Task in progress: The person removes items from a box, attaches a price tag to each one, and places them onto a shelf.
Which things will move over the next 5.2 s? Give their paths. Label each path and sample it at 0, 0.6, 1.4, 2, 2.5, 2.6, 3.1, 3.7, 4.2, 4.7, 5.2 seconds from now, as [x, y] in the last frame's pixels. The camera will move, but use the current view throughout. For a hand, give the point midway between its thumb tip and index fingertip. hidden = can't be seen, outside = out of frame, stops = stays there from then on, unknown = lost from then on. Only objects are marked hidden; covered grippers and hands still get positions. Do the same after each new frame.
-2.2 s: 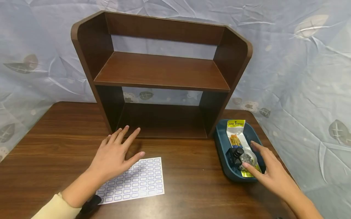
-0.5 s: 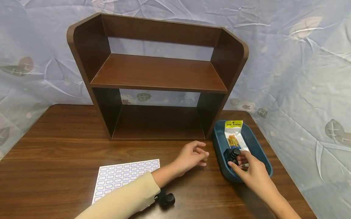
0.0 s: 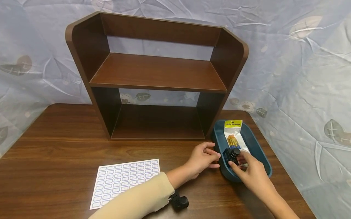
black glass ink bottle: [231, 156] [231, 156] [231, 156] [232, 155] [232, 153] [233, 152] [233, 144] [221, 146] [200, 155] [188, 163] [180, 164]
left hand: [216, 150] [220, 151] [220, 152] [220, 152] [220, 152] [220, 152] [219, 151] [196, 141] [176, 141] [153, 150] [141, 165]
right hand: [230, 160] [230, 162] [231, 160] [233, 158] [236, 153] [238, 152] [240, 145] [226, 146] [205, 153] [190, 159] [183, 160]

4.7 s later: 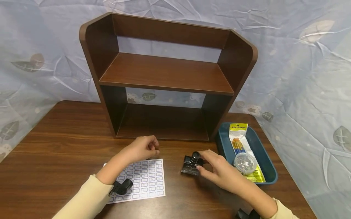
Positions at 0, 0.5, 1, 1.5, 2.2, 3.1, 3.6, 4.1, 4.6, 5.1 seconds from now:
black glass ink bottle: [192, 164] [184, 165] [180, 163] stops
white sheet of price labels: [132, 180] [132, 180] [132, 180] [132, 180] [132, 180] [132, 179] [132, 179] [131, 173] [138, 151] [148, 141]
left hand: [158, 150] [146, 164] [143, 166] [143, 167] [143, 166] [143, 166] [144, 165] [142, 155] [147, 135] [159, 126]
right hand: [195, 160] [187, 160] [182, 158] [181, 157] [181, 157] [181, 157] [181, 157] [183, 152] [187, 137] [182, 131]

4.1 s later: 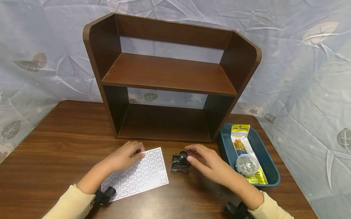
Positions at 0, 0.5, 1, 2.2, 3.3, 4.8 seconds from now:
white sheet of price labels: [133, 173] [140, 152] [150, 142] [173, 136] [177, 136] [185, 143]
left hand: [144, 155] [149, 135] [161, 127] [164, 126] [161, 122] [179, 126]
right hand: [185, 153] [189, 138] [184, 131] [192, 128] [201, 130] [184, 124]

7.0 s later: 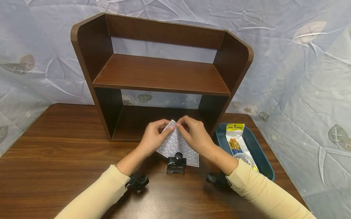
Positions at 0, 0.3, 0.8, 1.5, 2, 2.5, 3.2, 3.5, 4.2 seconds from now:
white sheet of price labels: [177, 144] [177, 144] [175, 143] [151, 148] [141, 156] [133, 165] stops
small price tag sticker: hidden [173, 123] [176, 123] [184, 129] [186, 137] [187, 142] [189, 150] [187, 157] [183, 170]
left hand: [174, 127] [174, 127] [167, 126] [136, 132] [123, 143] [115, 151] [121, 149] [136, 147] [164, 158]
right hand: [177, 126] [176, 126] [179, 125] [187, 131] [190, 137] [191, 142] [192, 150] [191, 158] [187, 170]

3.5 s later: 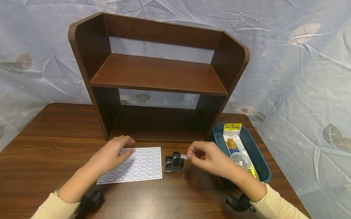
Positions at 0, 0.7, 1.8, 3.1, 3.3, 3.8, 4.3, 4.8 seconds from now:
small price tag sticker: [184, 156] [180, 169] [175, 173] [173, 170] stops
left hand: [134, 146] [162, 157] [170, 164] stops
right hand: [189, 157] [184, 170] [178, 174] [177, 173] [176, 172] [176, 172] [177, 172] [180, 172]

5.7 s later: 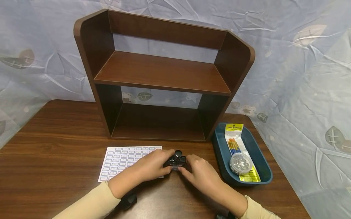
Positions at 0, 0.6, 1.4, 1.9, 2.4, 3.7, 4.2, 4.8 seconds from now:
black glass ink bottle: [176, 161] [177, 161] [176, 157] [170, 140] [163, 127] [146, 111] stops
small price tag sticker: [175, 168] [177, 168] [177, 164] [171, 147] [162, 133] [146, 115] stops
left hand: [173, 163] [173, 163] [174, 158] [167, 140] [158, 124] [142, 108] stops
right hand: [182, 166] [181, 162] [181, 158] [175, 141] [168, 127] [150, 111] stops

